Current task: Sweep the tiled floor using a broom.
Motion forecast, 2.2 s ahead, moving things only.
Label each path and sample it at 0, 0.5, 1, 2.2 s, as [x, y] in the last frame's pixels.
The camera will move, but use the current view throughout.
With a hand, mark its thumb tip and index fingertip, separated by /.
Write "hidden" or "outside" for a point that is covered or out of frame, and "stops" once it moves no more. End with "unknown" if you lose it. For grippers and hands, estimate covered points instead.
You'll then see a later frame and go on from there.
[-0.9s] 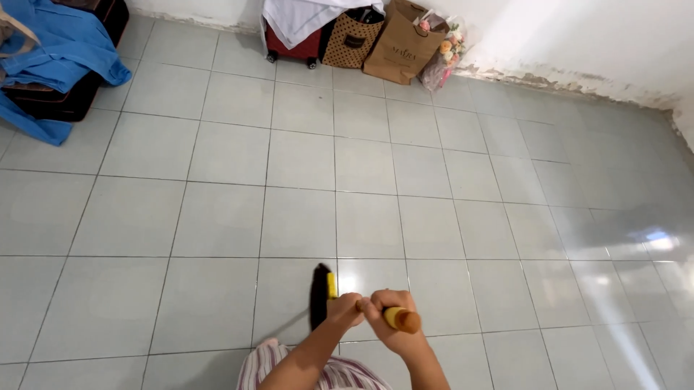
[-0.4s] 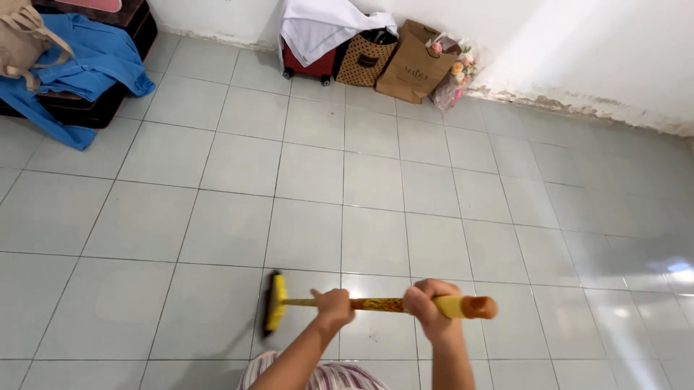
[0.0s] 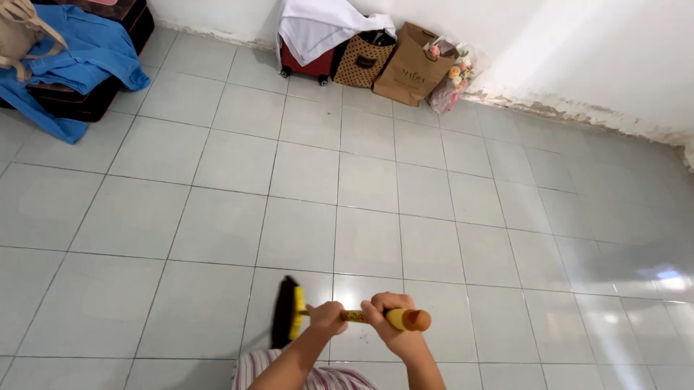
yellow broom with black bristles: [347, 315] [376, 304] [335, 291] [345, 312]
left hand: [340, 320]/[340, 324] [371, 307]/[368, 313] [318, 295]/[319, 294] [332, 317]/[331, 319]
right hand: [365, 303]/[384, 321] [388, 298]/[410, 317] [374, 289]/[387, 311] [369, 302]/[385, 321]

